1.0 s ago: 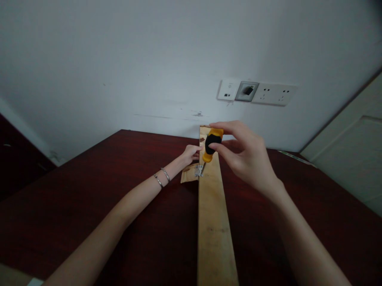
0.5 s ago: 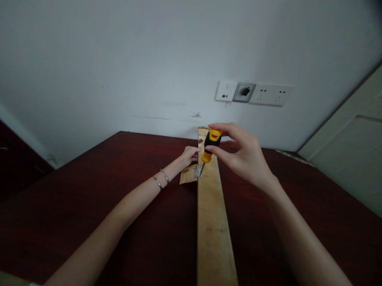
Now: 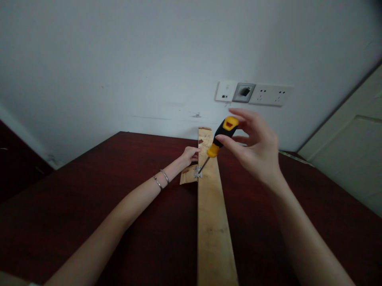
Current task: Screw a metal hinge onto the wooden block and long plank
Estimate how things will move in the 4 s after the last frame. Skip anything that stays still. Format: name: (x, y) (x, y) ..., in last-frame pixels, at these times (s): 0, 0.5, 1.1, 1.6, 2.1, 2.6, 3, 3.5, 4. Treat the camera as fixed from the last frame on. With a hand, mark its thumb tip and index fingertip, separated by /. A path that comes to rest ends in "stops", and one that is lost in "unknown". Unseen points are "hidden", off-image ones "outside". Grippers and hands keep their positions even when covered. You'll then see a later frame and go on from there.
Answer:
yellow and black screwdriver: hidden (239, 153) (228, 172) stops
right hand: (220, 137)/(228, 112) (238, 136)/(242, 133) (222, 157)/(224, 156) (219, 157)/(222, 156) (214, 160)/(218, 151) (201, 172)/(206, 155) (201, 173)/(207, 155) (216, 157)/(218, 160) (212, 150)/(214, 155)

